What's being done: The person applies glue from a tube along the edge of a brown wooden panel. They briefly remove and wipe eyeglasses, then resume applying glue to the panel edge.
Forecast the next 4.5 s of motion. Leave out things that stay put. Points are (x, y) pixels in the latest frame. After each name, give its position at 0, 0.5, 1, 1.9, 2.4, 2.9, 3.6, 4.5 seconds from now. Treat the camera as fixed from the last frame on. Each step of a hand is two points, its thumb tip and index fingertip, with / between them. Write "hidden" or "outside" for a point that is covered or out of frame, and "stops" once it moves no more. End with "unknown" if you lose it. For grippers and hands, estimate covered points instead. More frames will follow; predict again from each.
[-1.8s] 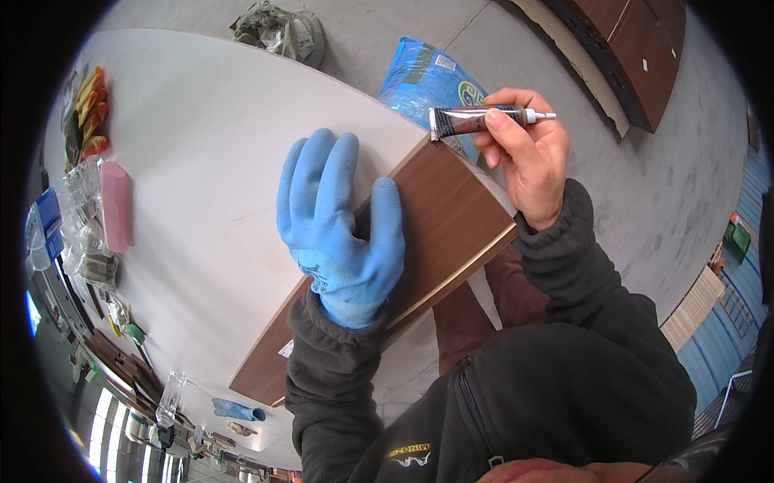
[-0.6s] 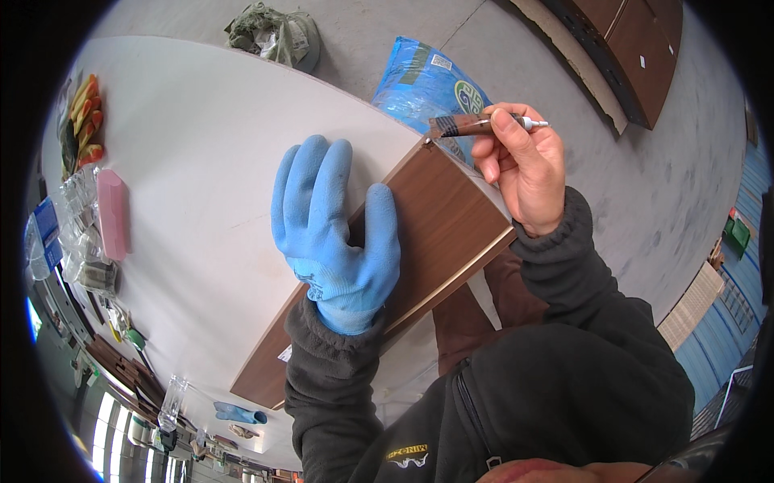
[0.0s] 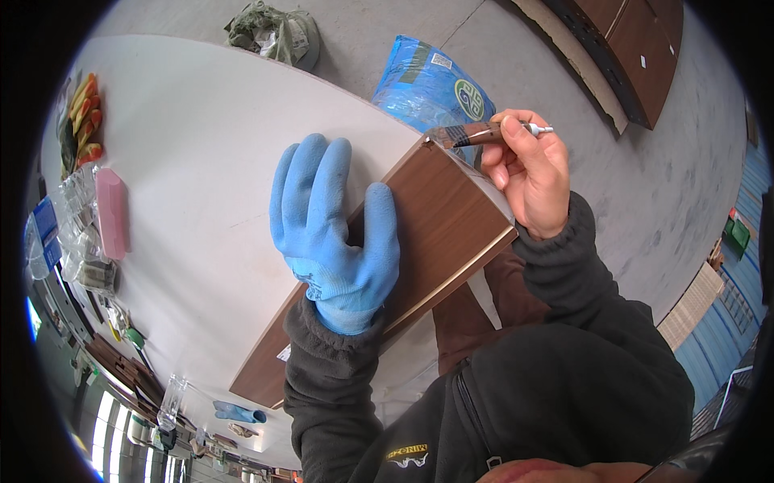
brown glue tube with white nozzle: (486, 132) (488, 134) (489, 133) (488, 137) (488, 139) (491, 139) (501, 125) (504, 116)
right hand: (510, 119)/(494, 118) (510, 130)/(494, 118) (503, 140)/(493, 116) (494, 152)/(493, 120) (494, 151)/(494, 122) (499, 149)/(497, 123) (512, 134)/(507, 108) (511, 112)/(506, 99)

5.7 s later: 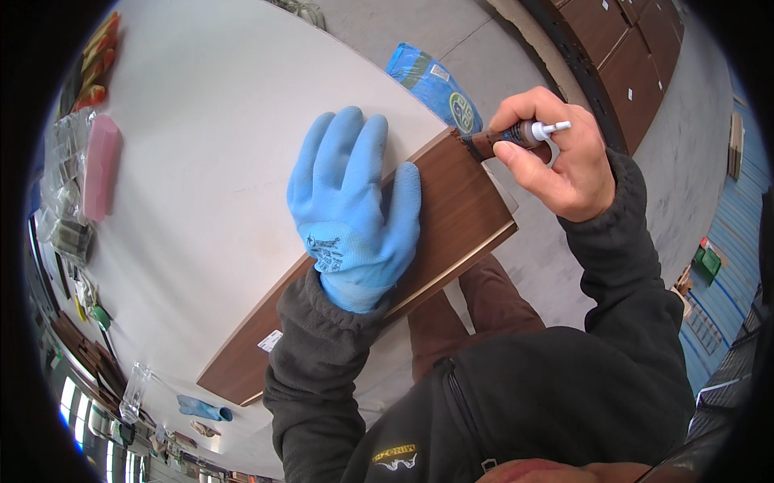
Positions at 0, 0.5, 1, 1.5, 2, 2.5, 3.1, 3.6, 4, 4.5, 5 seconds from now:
brown glue tube with white nozzle: (508, 136) (500, 136) (522, 126) (519, 122) (507, 128) (509, 131) (512, 115) (500, 120) (503, 117) (496, 107) (507, 99)
right hand: (508, 148)/(503, 129) (494, 145)/(492, 126) (514, 137)/(513, 116) (527, 126)/(516, 109) (516, 125)/(503, 112) (513, 124)/(502, 114) (525, 105)/(510, 97) (522, 113)/(503, 113) (526, 104)/(505, 105) (508, 91)/(495, 96) (523, 87)/(509, 85)

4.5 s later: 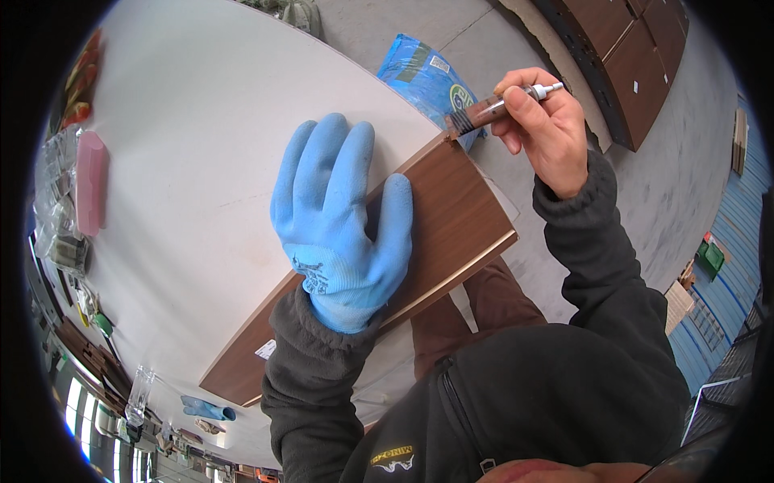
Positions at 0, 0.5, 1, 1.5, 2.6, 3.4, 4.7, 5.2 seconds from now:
brown glue tube with white nozzle: (497, 107) (509, 99) (520, 164) (501, 169) (507, 174) (505, 170) (506, 125) (502, 113)
right hand: (510, 91)/(496, 95) (526, 86)/(511, 82) (505, 188)/(543, 154) (467, 189)/(524, 163) (474, 194)/(527, 170) (470, 191)/(528, 167) (520, 117)/(515, 105) (516, 102)/(511, 95)

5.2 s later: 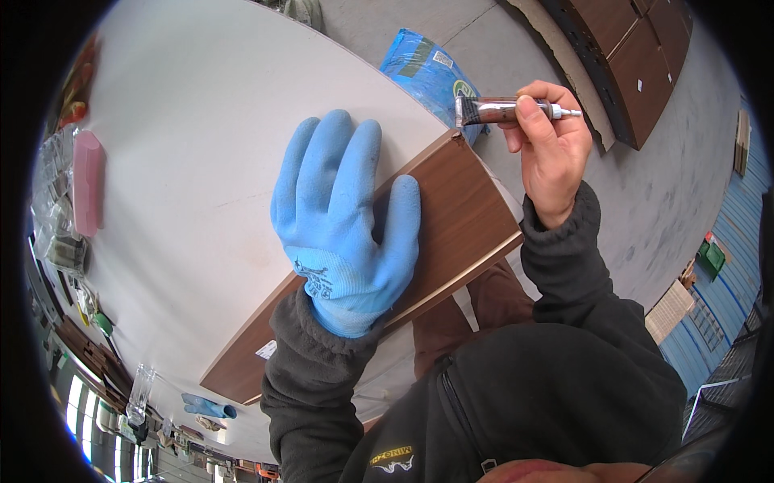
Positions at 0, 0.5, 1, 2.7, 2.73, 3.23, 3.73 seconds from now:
brown glue tube with white nozzle: (510, 111) (528, 118) (529, 123) (526, 104) (521, 101) (504, 112) (500, 110)
right hand: (524, 100)/(520, 92) (547, 111)/(534, 99) (554, 115)/(541, 103) (542, 112)/(536, 94) (540, 100)/(529, 87) (518, 100)/(512, 97) (509, 102)/(505, 98)

